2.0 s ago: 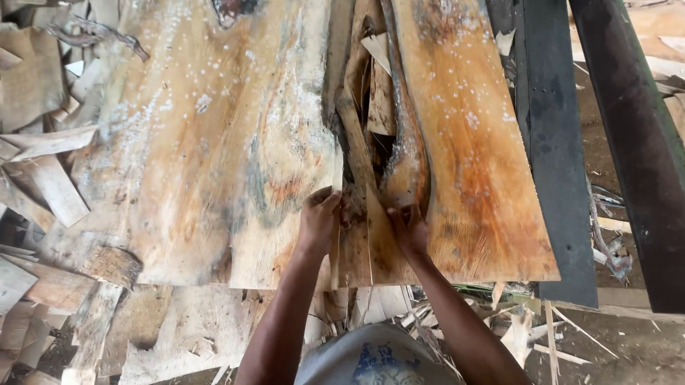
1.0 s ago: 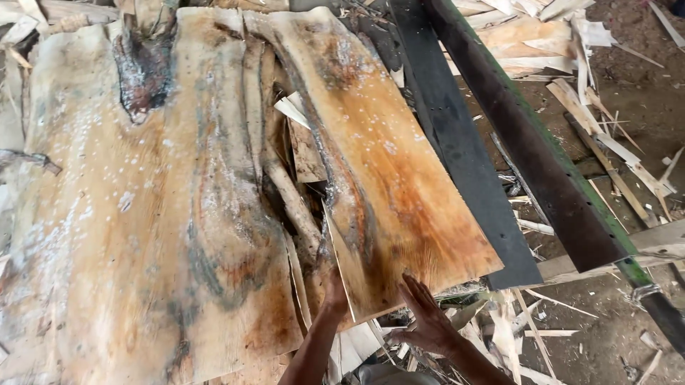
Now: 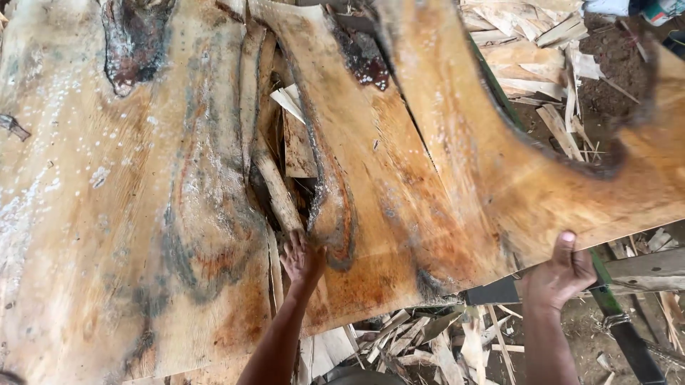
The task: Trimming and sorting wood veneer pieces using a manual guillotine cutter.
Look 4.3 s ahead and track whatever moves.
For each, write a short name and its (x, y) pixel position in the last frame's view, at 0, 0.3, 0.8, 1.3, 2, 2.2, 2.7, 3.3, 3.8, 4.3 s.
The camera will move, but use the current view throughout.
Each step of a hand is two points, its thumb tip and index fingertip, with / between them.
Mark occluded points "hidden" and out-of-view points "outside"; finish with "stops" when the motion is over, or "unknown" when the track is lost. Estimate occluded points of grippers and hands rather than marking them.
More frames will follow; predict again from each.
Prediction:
narrow spotted veneer strip: (471, 139) (481, 138) (471, 146) (474, 163) (461, 174) (461, 174) (458, 183) (460, 167) (462, 194) (386, 216)
wide veneer sheet with dark knot: (364, 182) (364, 178) (361, 189) (367, 200) (373, 197) (371, 198) (373, 205) (361, 190) (344, 208) (251, 196)
left hand: (324, 248)/(296, 227) (323, 237)/(304, 221) (312, 230)/(301, 230) (273, 260)/(271, 235) (269, 264)/(268, 247) (267, 268)/(265, 264) (268, 270)/(274, 271) (268, 241)/(295, 240) (303, 228)/(294, 218) (167, 255)/(170, 232)
right hand: (568, 239)/(567, 258) (581, 226)/(577, 233) (590, 209)/(583, 216) (570, 239)/(570, 238) (296, 276)/(281, 261) (284, 270)/(264, 261) (276, 266)/(282, 267) (296, 253)/(300, 253) (384, 309)/(407, 285) (365, 335)/(376, 311)

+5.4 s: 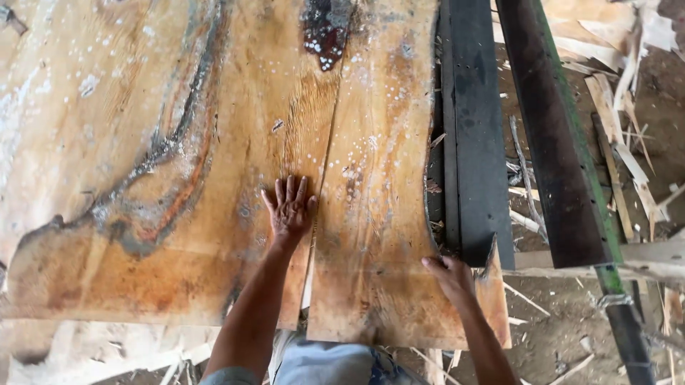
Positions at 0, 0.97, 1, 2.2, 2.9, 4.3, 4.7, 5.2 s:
narrow spotted veneer strip: (380, 171) (388, 168) (388, 168) (388, 156) (403, 162) (422, 199) (436, 225) (427, 248)
wide veneer sheet with dark knot: (241, 176) (230, 197) (228, 196) (222, 219) (224, 230) (235, 216) (242, 237) outside
left hand: (315, 197)/(303, 177) (315, 195)/(304, 176) (315, 195)/(304, 176) (323, 171)/(307, 155) (320, 168)/(304, 154) (331, 173)/(323, 151) (332, 192)/(326, 171) (342, 342)/(331, 324)
right hand: (425, 260)/(432, 263) (432, 270)/(438, 275) (432, 270)/(438, 274) (415, 204)/(413, 200) (413, 225)/(411, 218) (439, 274)/(438, 267) (471, 339)/(467, 330) (459, 354)/(460, 332)

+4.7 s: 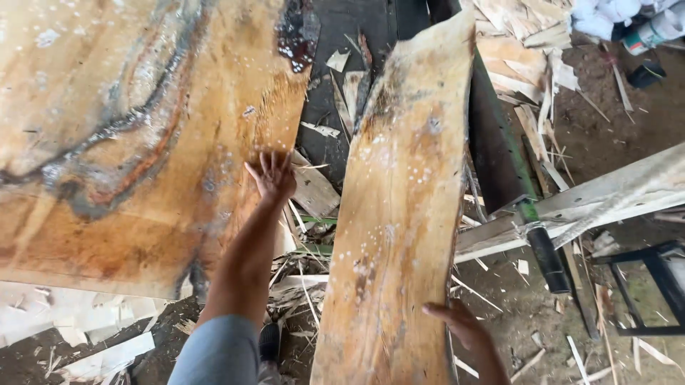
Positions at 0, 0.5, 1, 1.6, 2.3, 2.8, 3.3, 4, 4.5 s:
narrow spotted veneer strip: (398, 214) (394, 233) (458, 203) (398, 207) (439, 164) (435, 161) (132, 119) (112, 151) (115, 148)
wide veneer sheet with dark knot: (209, 160) (260, 231) (260, 231) (260, 231) (222, 125) (255, 99) stops
small dark bark stick: (365, 64) (365, 64) (365, 64) (365, 64) (365, 64) (365, 64) (365, 64) (365, 64) (275, 72)
left hand: (299, 171)/(294, 151) (305, 308)/(294, 292) (364, 260)/(348, 252) (324, 215)/(317, 212) (153, 238)/(163, 253) (248, 267)/(229, 242) (72, 305)/(67, 297) (76, 289)/(56, 305) (81, 309)/(69, 318)
right hand: (430, 307)/(428, 304) (417, 315)/(419, 300) (474, 293)/(471, 277) (417, 234)/(416, 234) (453, 239)/(460, 239) (463, 209)/(459, 194) (235, 166)/(256, 134) (236, 116)/(238, 82) (239, 108)/(238, 104)

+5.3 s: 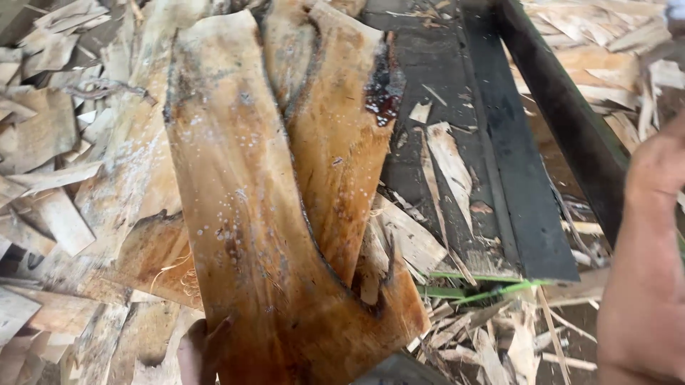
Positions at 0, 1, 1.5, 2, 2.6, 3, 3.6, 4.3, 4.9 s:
narrow spotted veneer strip: (244, 198) (246, 199) (302, 176) (458, 198) (516, 225) (557, 209) (524, 210) (540, 192) (527, 188)
green guillotine blade lever: (567, 118) (567, 118) (567, 118) (567, 118) (633, 165) (650, 166) (642, 152) (640, 156) (642, 168)
left hand: (232, 320)/(221, 333) (223, 318)/(225, 309) (271, 314)/(273, 302) (401, 274)/(399, 270) (471, 338)/(452, 310) (510, 343)/(495, 311) (484, 342)/(473, 326) (508, 297)/(491, 276) (494, 291)/(482, 274)

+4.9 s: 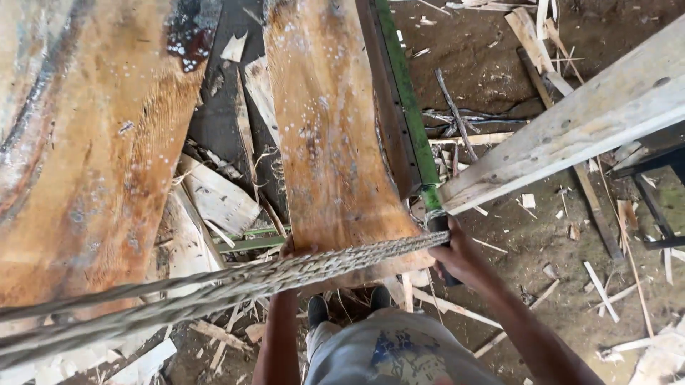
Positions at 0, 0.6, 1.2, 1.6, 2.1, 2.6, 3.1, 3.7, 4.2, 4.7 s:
narrow spotted veneer strip: (334, 134) (330, 145) (333, 121) (337, 99) (332, 96) (332, 83) (345, 76) (345, 76) (345, 76) (336, 80)
green guillotine blade lever: (405, 102) (402, 118) (403, 100) (404, 92) (394, 90) (399, 89) (402, 92) (418, 77) (409, 72) (410, 78)
left hand: (316, 250)/(313, 232) (314, 247)/(310, 229) (311, 226)/(306, 209) (314, 203)/(309, 186) (315, 205)/(309, 190) (314, 176)/(307, 162) (367, 193)/(362, 180) (499, 241)/(475, 237) (384, 201)/(390, 194) (319, 194)/(289, 179)
right hand: (429, 249)/(433, 231) (433, 256)/(437, 233) (433, 248)/(437, 230) (435, 247)/(440, 233) (426, 251)/(434, 233) (438, 252)/(440, 230) (429, 255)/(437, 242) (460, 254)/(456, 243) (434, 256)/(438, 243) (436, 251)/(443, 241)

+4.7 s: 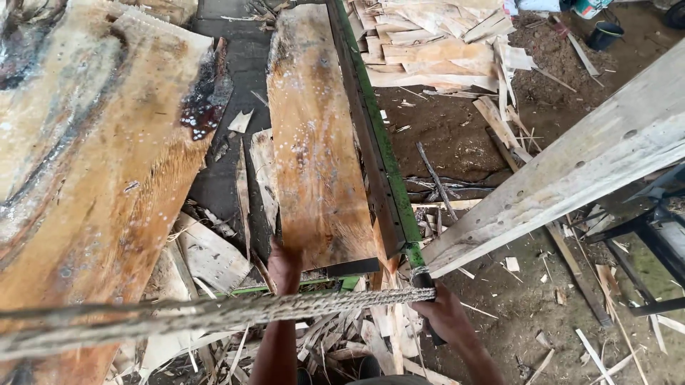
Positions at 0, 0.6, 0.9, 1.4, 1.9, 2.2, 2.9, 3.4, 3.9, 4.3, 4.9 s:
narrow spotted veneer strip: (314, 144) (288, 172) (291, 187) (279, 206) (321, 192) (318, 194) (318, 183) (306, 198) (284, 222) (154, 264) outside
green guillotine blade lever: (377, 144) (375, 147) (372, 150) (372, 161) (372, 161) (372, 161) (372, 161) (372, 161) (372, 161) (372, 161) hidden
left hand: (300, 249)/(271, 235) (233, 291)/(257, 284) (262, 302)/(260, 290) (272, 314)/(283, 304) (318, 315)/(297, 302) (303, 322)/(301, 320) (303, 293)/(297, 284) (278, 334)/(280, 322) (271, 343)/(270, 329) outside outside
right hand: (412, 303)/(419, 292) (418, 291)/(417, 289) (438, 299)/(413, 294) (332, 335)/(329, 314) (356, 337)/(340, 329) (400, 311)/(380, 307) (426, 296)/(417, 289) (383, 324)/(380, 316) (347, 356)/(344, 341) (299, 371)/(305, 358) outside

